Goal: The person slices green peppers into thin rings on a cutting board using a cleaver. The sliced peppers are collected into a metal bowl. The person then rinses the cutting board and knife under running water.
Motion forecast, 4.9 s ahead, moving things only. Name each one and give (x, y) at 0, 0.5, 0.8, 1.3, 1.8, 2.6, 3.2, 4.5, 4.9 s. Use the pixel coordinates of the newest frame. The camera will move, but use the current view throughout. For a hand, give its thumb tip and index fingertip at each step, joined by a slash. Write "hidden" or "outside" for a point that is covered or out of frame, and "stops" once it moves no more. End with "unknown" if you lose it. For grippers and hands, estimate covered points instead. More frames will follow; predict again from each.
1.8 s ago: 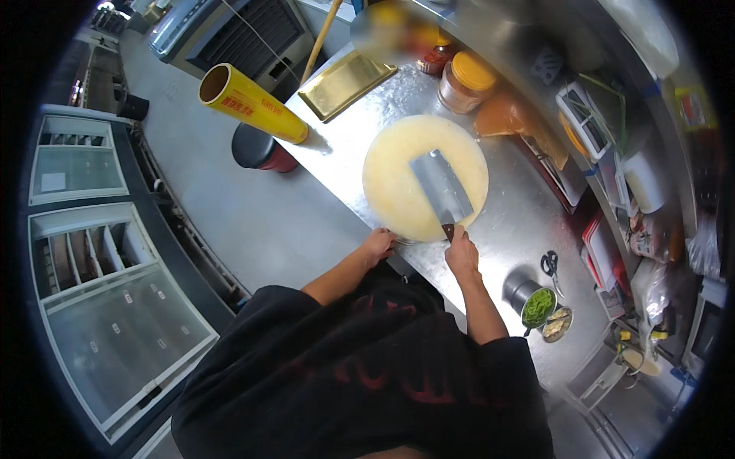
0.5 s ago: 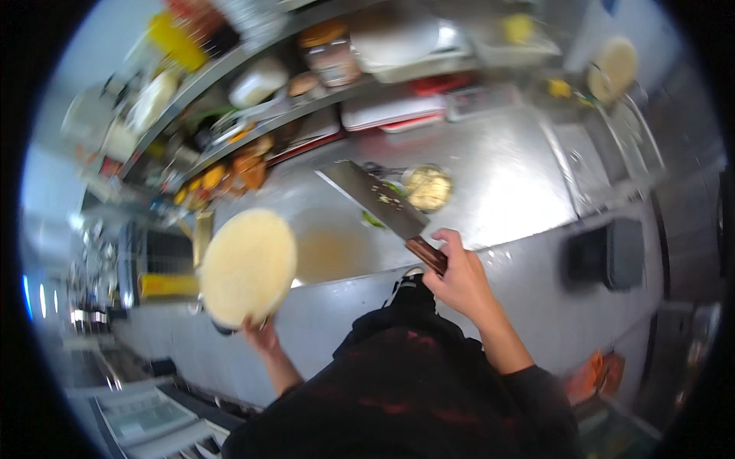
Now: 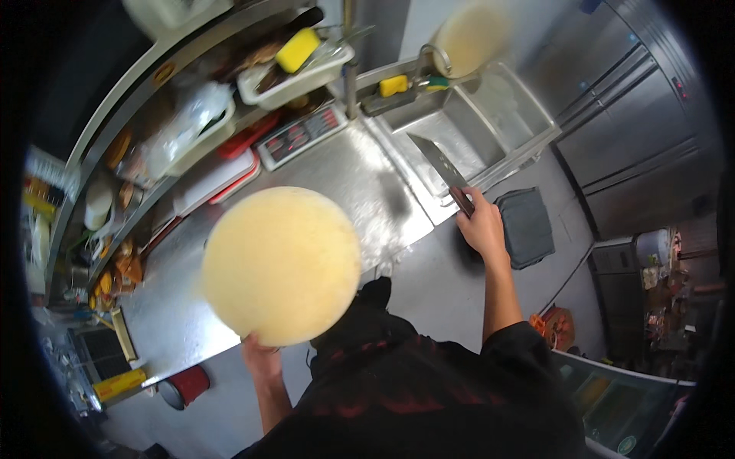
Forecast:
round cream cutting board: (281, 265) (401, 198) (403, 189) (413, 189) (408, 197) (411, 196) (410, 195) (438, 134) (446, 123)
cleaver with wooden handle: (441, 168) (482, 103) (451, 79) (451, 117) (433, 120) (433, 120) (436, 115) (515, 122) (521, 122)
left hand: (250, 337)/(253, 317) (383, 235)/(371, 227) (406, 230)/(389, 227) (425, 228)/(410, 227) (420, 238)/(407, 237) (420, 238)/(415, 234) (421, 236)/(413, 235) (432, 137)/(419, 141) (452, 131)/(439, 132)
right hand: (462, 214)/(467, 192) (496, 127)/(492, 118) (470, 98)/(463, 93) (475, 123)/(467, 123) (456, 126)/(448, 126) (445, 117)/(445, 121) (444, 118)/(441, 120) (539, 139)/(532, 138) (546, 140)/(538, 138)

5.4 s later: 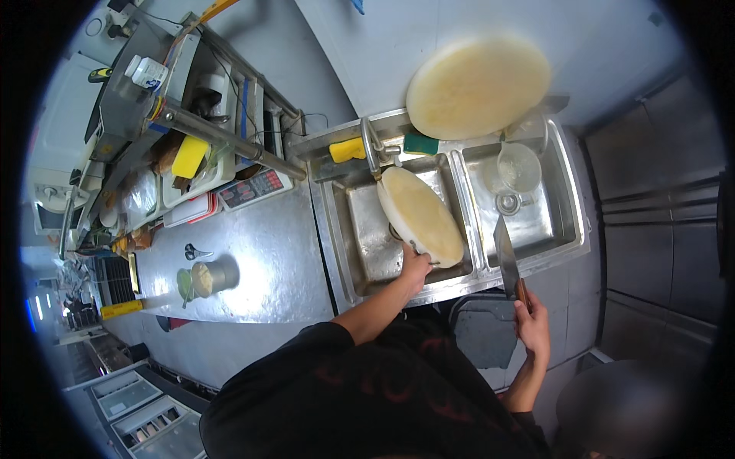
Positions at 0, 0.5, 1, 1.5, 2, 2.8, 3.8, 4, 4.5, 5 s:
round cream cutting board: (420, 217) (414, 244) (421, 248) (383, 223) (378, 205) (316, 223) (372, 267) (336, 280) (297, 267) (299, 264)
cleaver with wooden handle: (508, 259) (509, 273) (514, 273) (510, 276) (511, 279) (491, 261) (500, 272) (476, 287) (310, 297) (300, 266)
left hand: (427, 256)/(418, 238) (400, 266)/(394, 251) (404, 272)/(402, 252) (372, 241)/(370, 228) (358, 219)/(361, 210) (343, 247)/(321, 244) (352, 297)/(349, 281) (328, 322)/(317, 302) (320, 307)/(320, 299) (315, 318)/(319, 311)
right hand: (516, 302)/(518, 288) (519, 308)/(521, 298) (522, 305)/(523, 296) (518, 302)/(519, 293) (519, 306)/(520, 297) (513, 289)/(510, 280) (526, 300)/(530, 278) (519, 310)/(520, 287) (393, 303)/(383, 280) (358, 288)/(354, 276)

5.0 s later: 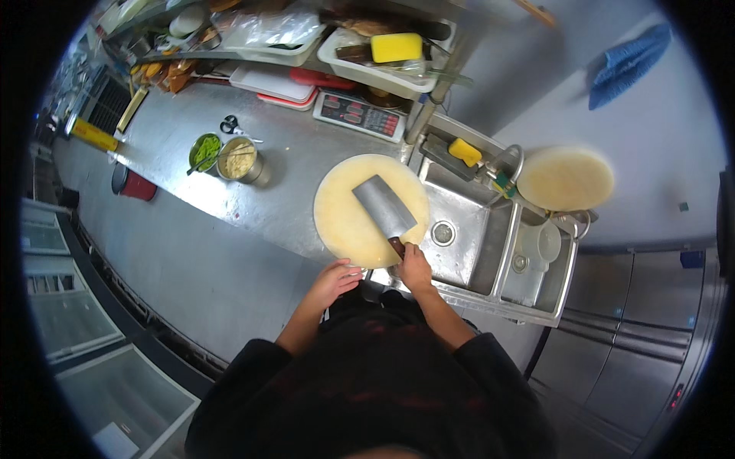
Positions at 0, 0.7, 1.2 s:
left hand: (346, 266)/(348, 262) (323, 399)/(321, 398) (324, 401)/(324, 397)
right hand: (402, 260)/(405, 247) (487, 176)/(481, 177) (483, 182)/(486, 185)

